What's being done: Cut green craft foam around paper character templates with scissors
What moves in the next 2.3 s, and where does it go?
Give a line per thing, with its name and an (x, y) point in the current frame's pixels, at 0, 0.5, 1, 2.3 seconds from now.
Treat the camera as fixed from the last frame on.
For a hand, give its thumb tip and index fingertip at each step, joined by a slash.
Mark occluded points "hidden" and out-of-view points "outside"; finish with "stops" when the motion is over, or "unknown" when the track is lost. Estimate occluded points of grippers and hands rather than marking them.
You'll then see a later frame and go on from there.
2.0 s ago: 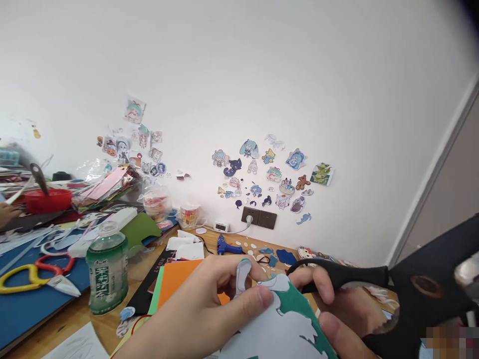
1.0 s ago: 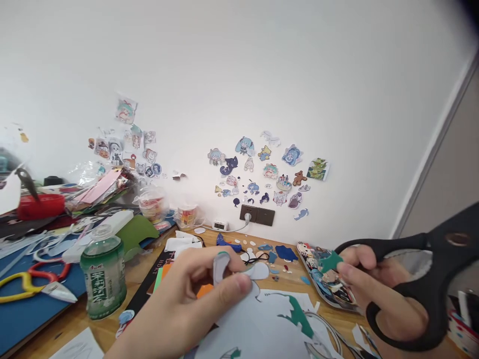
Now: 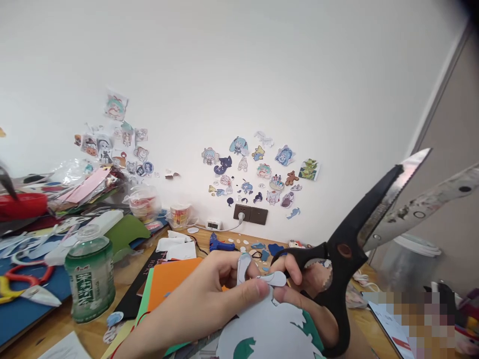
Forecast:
large black scissors: (345, 251) (359, 248) (403, 282) hidden
white paper character template on green foam: (266, 323) (257, 309) (268, 237) (209, 219)
left hand: (269, 286)/(254, 294) (259, 259)/(239, 282) (271, 253)/(270, 260) (225, 229)/(218, 261)
right hand: (272, 285)/(293, 286) (290, 277)/(308, 284) (299, 251)/(317, 268) unknown

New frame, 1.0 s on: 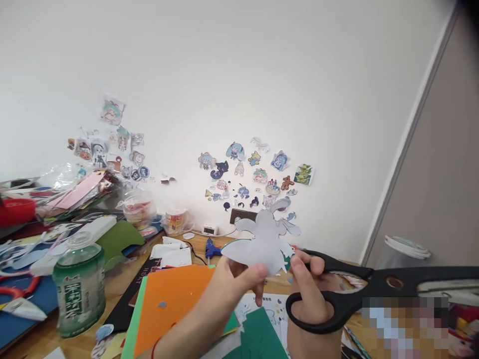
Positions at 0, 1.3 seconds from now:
white paper character template on green foam: (263, 242) (205, 224)
left hand: (265, 258)/(265, 265) (221, 235)/(213, 267)

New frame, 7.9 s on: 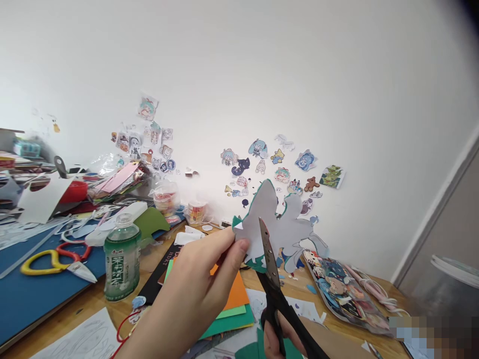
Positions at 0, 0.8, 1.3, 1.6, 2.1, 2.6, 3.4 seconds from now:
large black scissors: hidden hidden (429, 297) (460, 315) (410, 286) (415, 291) (458, 341)
white paper character template on green foam: (272, 227) (269, 220) (274, 225) (281, 241) (277, 248) (280, 248) (281, 249)
left hand: (239, 240)/(223, 270) (236, 233)/(228, 278) (277, 251)/(272, 283) (292, 270)/(290, 310) (293, 268)/(290, 298) (299, 269)/(297, 286) (301, 268)/(303, 280)

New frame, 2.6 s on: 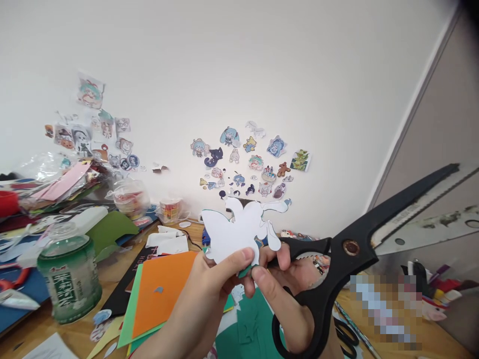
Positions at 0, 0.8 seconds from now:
large black scissors: (351, 248) (378, 284)
left hand: (256, 248)/(254, 265) (259, 247)/(262, 258)

